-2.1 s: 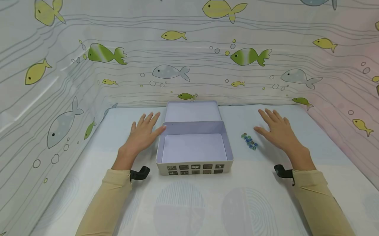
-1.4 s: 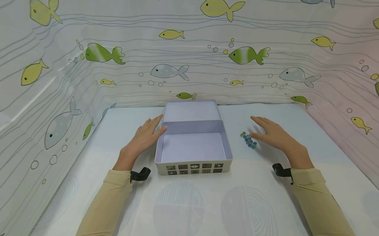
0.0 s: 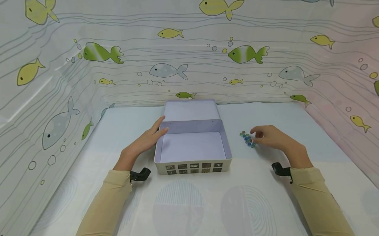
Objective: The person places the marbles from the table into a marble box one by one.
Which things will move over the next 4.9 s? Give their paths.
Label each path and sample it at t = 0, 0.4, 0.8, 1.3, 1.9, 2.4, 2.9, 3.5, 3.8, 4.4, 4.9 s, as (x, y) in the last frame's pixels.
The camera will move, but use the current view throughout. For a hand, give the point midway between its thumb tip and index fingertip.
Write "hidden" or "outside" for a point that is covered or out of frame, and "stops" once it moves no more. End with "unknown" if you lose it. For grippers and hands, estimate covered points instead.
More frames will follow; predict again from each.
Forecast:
blue glass marble: hidden hidden hidden (253, 140) (254, 138) (253, 135) (248, 132) (242, 129) (237, 129) (227, 130) (219, 132)
right hand: (249, 138) (250, 140) (251, 141) (251, 142) (251, 140) (250, 137) (245, 133) (238, 131) (233, 130) (223, 132) (215, 135)

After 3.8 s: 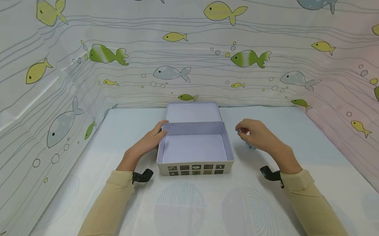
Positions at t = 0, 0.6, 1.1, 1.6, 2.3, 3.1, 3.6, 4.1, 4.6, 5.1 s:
blue glass marble: (239, 132) (229, 133) (222, 134) (215, 139) (208, 145) (204, 149) (206, 151) (207, 152) (210, 154) (214, 155)
right hand: (235, 133) (225, 135) (218, 138) (210, 142) (203, 147) (199, 153) (203, 155) (202, 156) (199, 154) (200, 148)

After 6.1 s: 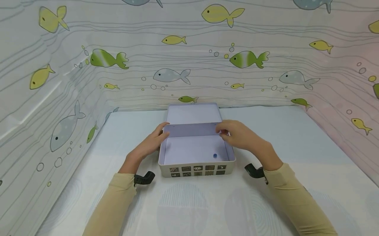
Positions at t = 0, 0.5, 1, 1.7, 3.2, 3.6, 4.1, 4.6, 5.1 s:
right hand: (216, 135) (223, 132) (231, 130) (241, 132) (252, 142) (252, 141) (252, 140) (251, 137) (246, 136)

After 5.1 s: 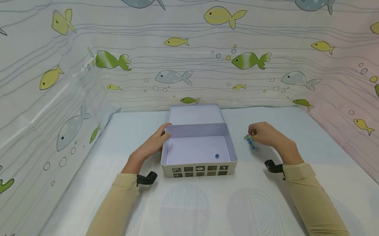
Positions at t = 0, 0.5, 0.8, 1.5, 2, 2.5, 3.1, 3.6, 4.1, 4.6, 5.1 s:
reddish-brown glass marble: (252, 134) (246, 135) (243, 135) (235, 131) (229, 131) (220, 135) (213, 141) (210, 147) (209, 151) (210, 153) (213, 155)
right hand: (249, 137) (243, 137) (240, 136) (232, 132) (225, 134) (216, 139) (208, 145) (205, 151) stops

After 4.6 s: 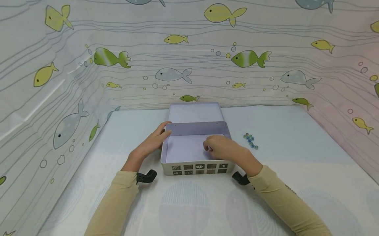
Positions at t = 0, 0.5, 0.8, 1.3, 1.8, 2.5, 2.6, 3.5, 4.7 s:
reddish-brown glass marble: (209, 150) (213, 153) (215, 154) (219, 157) stops
right hand: (205, 152) (205, 150) (206, 148) (216, 137) (225, 130) (236, 127) (237, 127) (248, 135) (252, 138)

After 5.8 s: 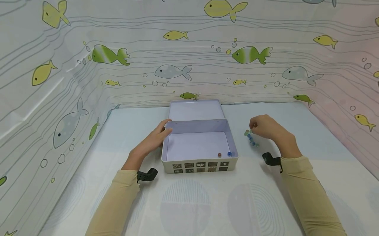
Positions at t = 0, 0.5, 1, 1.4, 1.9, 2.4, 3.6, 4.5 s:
dark blue glass marble: (252, 128) (245, 126) (235, 125) (228, 127) (218, 133) (212, 139) (209, 144) hidden
right hand: (250, 129) (241, 128) (231, 126) (224, 129) (214, 136) (207, 142) (204, 148) (203, 145)

